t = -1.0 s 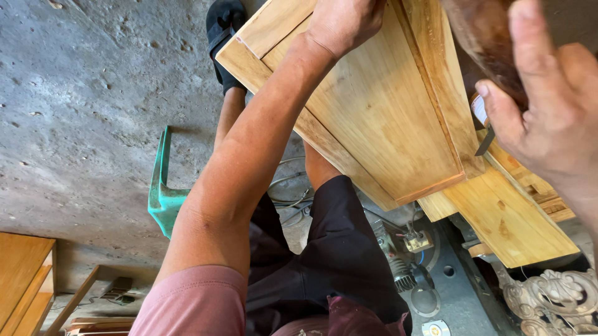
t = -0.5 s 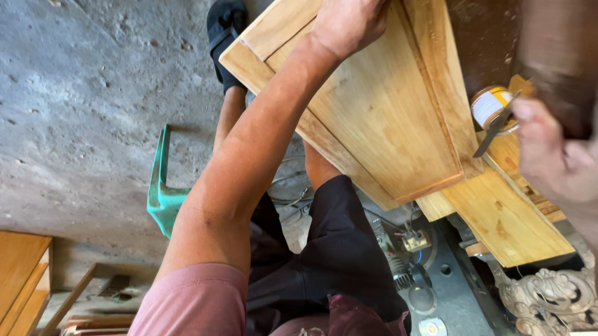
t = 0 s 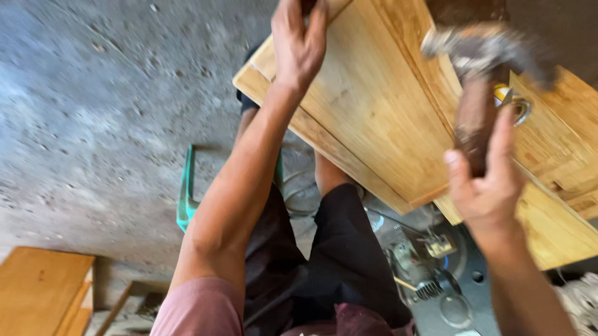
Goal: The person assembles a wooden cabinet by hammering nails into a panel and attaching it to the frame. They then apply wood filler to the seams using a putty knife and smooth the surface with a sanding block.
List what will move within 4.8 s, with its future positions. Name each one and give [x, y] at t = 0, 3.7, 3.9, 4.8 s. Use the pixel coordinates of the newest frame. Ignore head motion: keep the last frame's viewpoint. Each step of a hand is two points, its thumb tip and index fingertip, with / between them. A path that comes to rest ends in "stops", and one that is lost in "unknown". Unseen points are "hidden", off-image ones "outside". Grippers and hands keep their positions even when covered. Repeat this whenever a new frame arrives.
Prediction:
claw hammer with wooden handle: [478, 103] [373, 141] [379, 135] [403, 147]
right hand: [452, 151]/[508, 112] [358, 168]/[393, 144] [362, 162]/[388, 141] [373, 164]/[393, 162]

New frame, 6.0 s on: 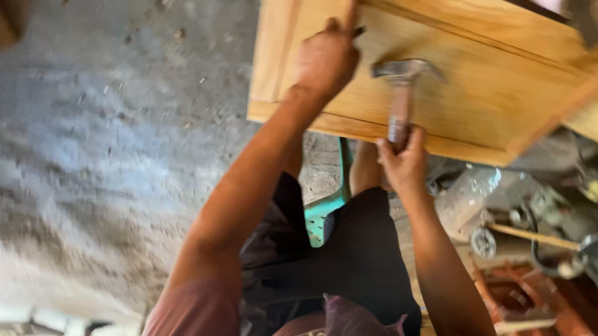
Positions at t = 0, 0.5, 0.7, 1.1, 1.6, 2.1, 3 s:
claw hammer with wooden handle: [402, 103] [457, 159] [531, 166] [527, 141] [499, 176] [463, 161] [479, 156]
small dark metal nail punch: [358, 32] [434, 70] [433, 5] outside outside outside [500, 24]
left hand: [348, 42]/[346, 15] [421, 78]/[438, 68] [419, 20]/[433, 4] outside outside outside [494, 27]/outside
right hand: [380, 140]/[400, 130] [435, 183]/[444, 180] [502, 175]/[513, 180] [503, 152]/[517, 152] [470, 187]/[483, 188] [443, 177]/[454, 178] [460, 170]/[472, 171]

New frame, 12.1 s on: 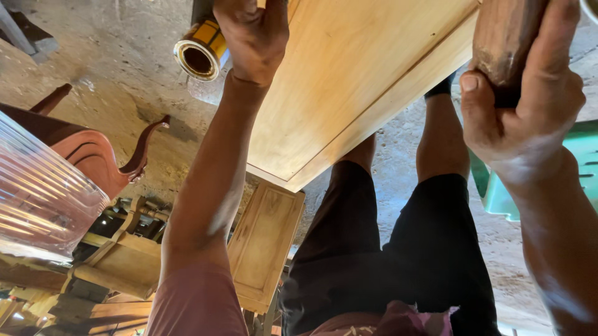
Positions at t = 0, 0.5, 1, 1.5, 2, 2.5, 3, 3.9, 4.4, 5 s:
claw hammer with wooden handle: [506, 42] [460, 51] [424, 60] [425, 155] [503, 261] outside outside outside outside outside
small dark metal nail punch: hidden hidden hidden [338, 21] [349, 165] [417, 314] outside outside outside outside
left hand: outside/[270, 3] outside/[284, 15] [285, 3]/outside [334, 40]/outside [355, 170]/[353, 161] [411, 318]/[421, 311] outside outside outside outside
right hand: [466, 83]/[532, 24] [447, 86]/[500, 27] [425, 95]/[468, 45] [424, 178]/[454, 136] [476, 262]/[521, 225] outside outside outside outside outside

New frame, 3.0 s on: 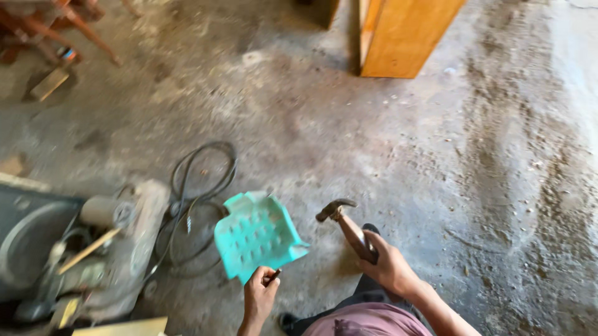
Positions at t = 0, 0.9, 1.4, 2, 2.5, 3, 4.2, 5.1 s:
claw hammer with wooden handle: [350, 231] [460, 8] outside outside outside outside hidden hidden
small dark metal nail punch: [274, 276] [389, 31] outside outside outside outside hidden hidden
left hand: [276, 278]/[273, 275] [394, 30]/[393, 28] outside outside outside outside [370, 37]/[359, 44] [385, 247]/[393, 246]
right hand: [361, 262]/[365, 233] [446, 50]/[448, 52] outside outside outside outside outside [323, 218]/[313, 212]

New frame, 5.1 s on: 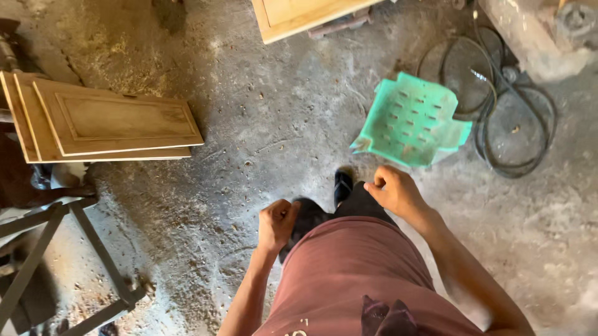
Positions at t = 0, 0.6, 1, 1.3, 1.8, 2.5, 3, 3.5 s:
small dark metal nail punch: hidden [267, 33] [303, 3] hidden hidden hidden hidden hidden
green plastic stool: [409, 121] [409, 121] [409, 121] [409, 121] [402, 118] [390, 54] [385, 59] [385, 59]
left hand: [297, 205]/[291, 210] [274, 29]/[274, 27] [309, 0]/[307, 2] [357, 44]/[355, 47] [390, 86]/[378, 97] [387, 32]/[383, 37] outside outside
right hand: [367, 185]/[380, 183] [334, 26]/[337, 22] outside outside outside outside outside outside

